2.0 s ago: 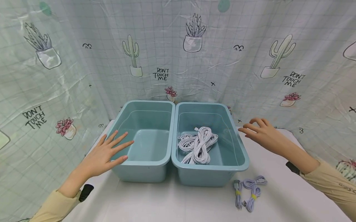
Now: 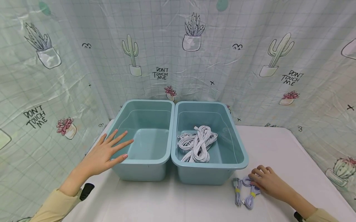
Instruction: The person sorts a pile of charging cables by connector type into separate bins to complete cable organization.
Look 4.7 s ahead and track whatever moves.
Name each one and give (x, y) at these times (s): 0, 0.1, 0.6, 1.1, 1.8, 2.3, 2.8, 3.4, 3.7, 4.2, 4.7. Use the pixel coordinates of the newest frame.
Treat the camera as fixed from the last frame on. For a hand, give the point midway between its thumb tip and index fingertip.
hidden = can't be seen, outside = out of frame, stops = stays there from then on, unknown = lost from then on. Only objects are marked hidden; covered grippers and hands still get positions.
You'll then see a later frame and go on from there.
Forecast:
small purple coiled cable: (250, 181) (250, 181) (250, 181) (252, 178) (256, 154) (254, 132) (247, 120) (228, 108) (213, 106) (190, 106) (163, 113)
right hand: (248, 182) (248, 182) (250, 182) (254, 178) (258, 156) (257, 134) (251, 122) (230, 108) (215, 106) (190, 105) (162, 112)

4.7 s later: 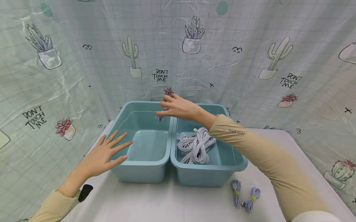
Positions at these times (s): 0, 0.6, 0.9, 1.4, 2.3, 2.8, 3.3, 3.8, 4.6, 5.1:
small purple coiled cable: (162, 114) (145, 116) (145, 118) (156, 151) stops
right hand: (162, 113) (144, 117) (142, 117) (151, 114) (201, 111) (226, 121) (249, 137) (257, 168) (249, 203) (246, 207)

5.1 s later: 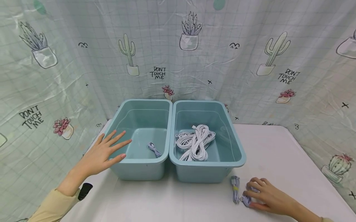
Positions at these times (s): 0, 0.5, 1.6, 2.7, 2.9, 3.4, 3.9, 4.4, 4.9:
purple cable with yellow tie: (249, 196) (248, 197) (251, 194) (258, 162) (260, 157) (261, 138) (245, 124) (221, 115) (196, 111)
right hand: (245, 202) (242, 205) (245, 201) (254, 168) (255, 163) (255, 145) (240, 130) (216, 123) (192, 119)

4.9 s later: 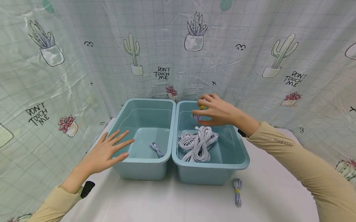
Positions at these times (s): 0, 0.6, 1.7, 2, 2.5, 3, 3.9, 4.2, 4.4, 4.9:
purple cable with yellow tie: (200, 112) (173, 114) (143, 153) stops
right hand: (195, 120) (168, 122) (154, 127) (169, 124) (200, 124) (233, 134) (254, 174) (247, 186) (243, 192) (236, 201)

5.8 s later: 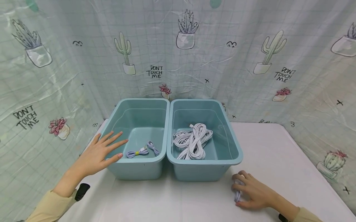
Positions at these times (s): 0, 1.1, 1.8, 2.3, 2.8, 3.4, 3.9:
purple cable with yellow tie: (238, 190) (259, 153) (245, 118) (213, 109) (184, 107) (153, 116) (143, 120)
right hand: (232, 198) (252, 160) (240, 123) (208, 116) (180, 114) (149, 124) (138, 126)

